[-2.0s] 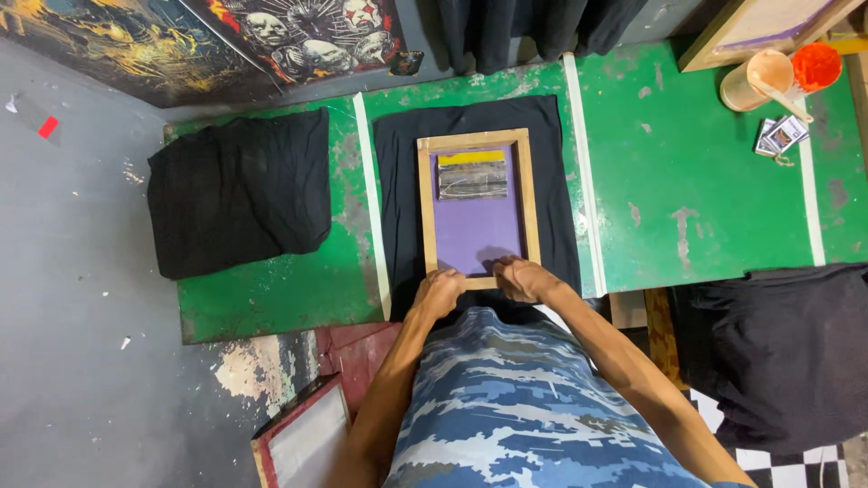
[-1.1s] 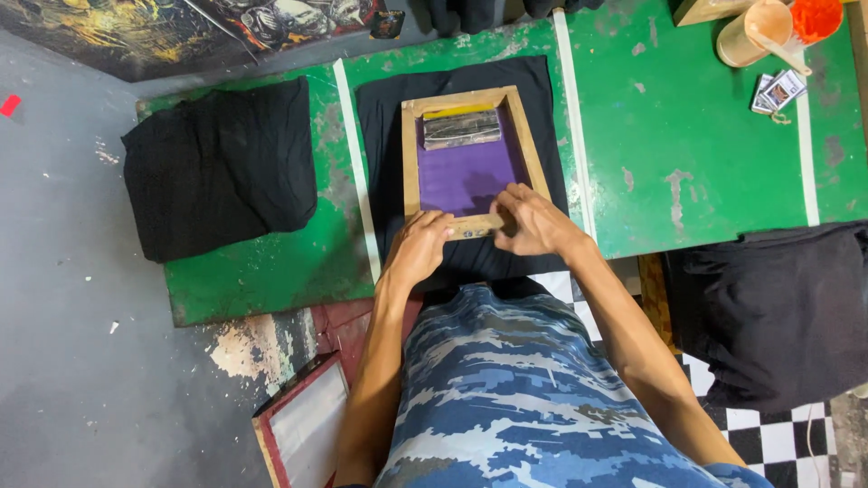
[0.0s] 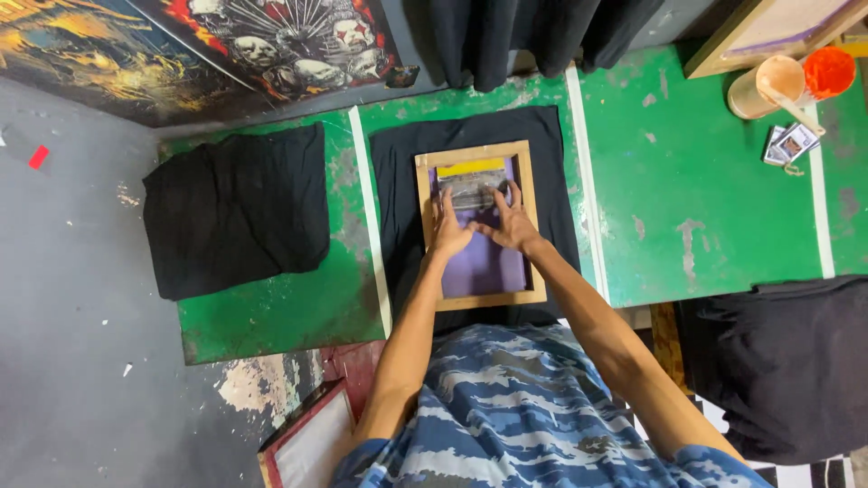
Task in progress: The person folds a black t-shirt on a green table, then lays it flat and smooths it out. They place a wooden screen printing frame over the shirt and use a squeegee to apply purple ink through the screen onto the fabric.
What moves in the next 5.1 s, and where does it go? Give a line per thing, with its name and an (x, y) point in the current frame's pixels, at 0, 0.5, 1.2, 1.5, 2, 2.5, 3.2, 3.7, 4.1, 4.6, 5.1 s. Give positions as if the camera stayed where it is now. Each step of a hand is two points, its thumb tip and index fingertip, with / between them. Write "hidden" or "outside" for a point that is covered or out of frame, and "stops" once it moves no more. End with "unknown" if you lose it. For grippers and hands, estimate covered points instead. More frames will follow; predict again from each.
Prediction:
squeegee with yellow blade: (473, 183) (470, 181) (471, 172) (472, 173) (472, 200) (477, 198) (474, 183) (477, 201) (481, 224) (471, 186) (477, 203)
left hand: (473, 223)/(450, 184) (467, 226)/(449, 175) (456, 196)/(457, 175) (458, 205)/(461, 175) (460, 217)/(464, 196) (459, 213)/(463, 192) (458, 196)/(462, 177) (461, 215)/(465, 195) (465, 237)/(469, 216) (458, 202)/(461, 183) (463, 223)/(465, 201)
right hand: (475, 229)/(488, 189) (490, 213)/(480, 179) (490, 194)/(482, 175) (486, 196)/(480, 173) (495, 211)/(480, 193) (495, 204)/(481, 192) (493, 202)/(480, 175) (493, 211)/(482, 194) (499, 225)/(485, 215) (492, 205)/(477, 180) (500, 212)/(481, 197)

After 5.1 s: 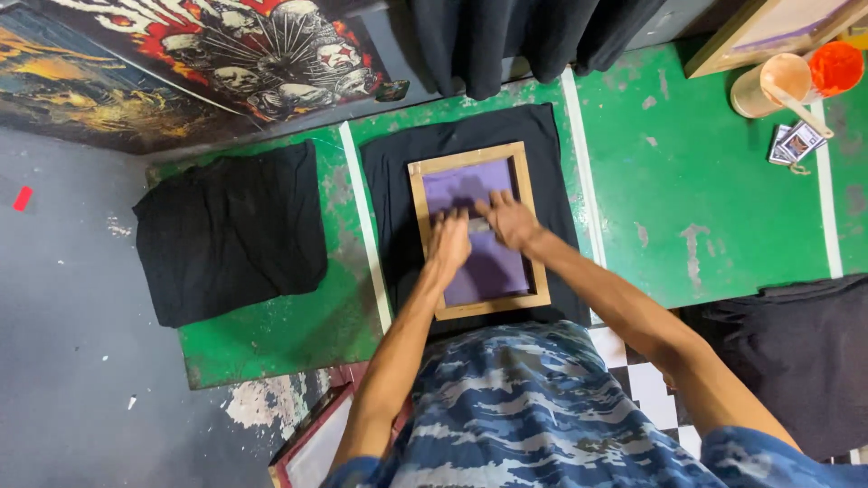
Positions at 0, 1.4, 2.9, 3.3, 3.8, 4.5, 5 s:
squeegee with yellow blade: (475, 220) (471, 194) (464, 181) (468, 186) (466, 208) stops
left hand: (461, 237)/(463, 214) (454, 193)/(457, 184) (461, 216)/(454, 177) (468, 230)/(459, 190) (487, 319)/(482, 299) (482, 312)/(476, 299) (475, 291)/(473, 276)
right hand: (498, 224)/(478, 210) (491, 205)/(479, 188) (479, 215)/(479, 200) (483, 230)/(482, 212) (508, 313)/(503, 297) (510, 311)/(514, 289) (501, 292)/(508, 267)

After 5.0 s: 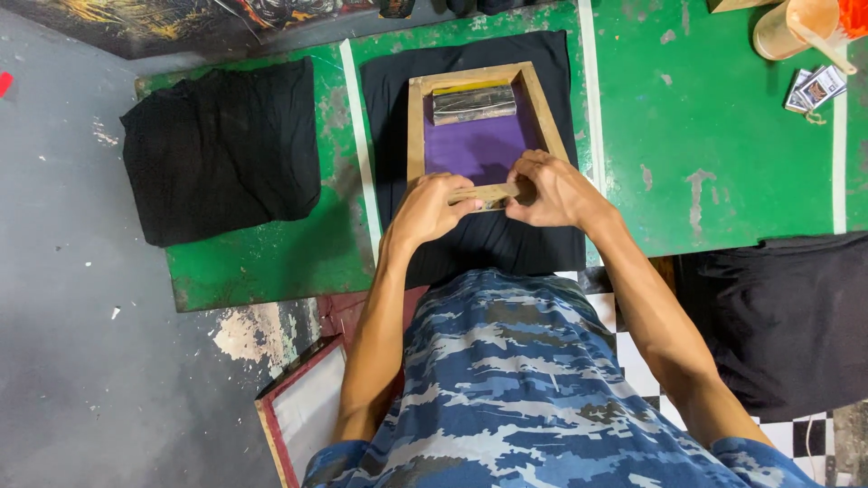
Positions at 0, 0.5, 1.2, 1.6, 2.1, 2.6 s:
wooden screen printing frame with purple mesh: (483, 136) (478, 162) (478, 170) stops
left hand: (478, 204)/(477, 190) (476, 253)/(474, 241) (468, 159)/(456, 107) (451, 155)/(456, 115) (450, 140)/(455, 116) (453, 128)/(457, 117)
right hand: (505, 209)/(514, 184) (506, 253)/(511, 244) (479, 165)/(490, 115) (487, 159)/(481, 118) (490, 143)/(484, 119) (491, 133)/(483, 115)

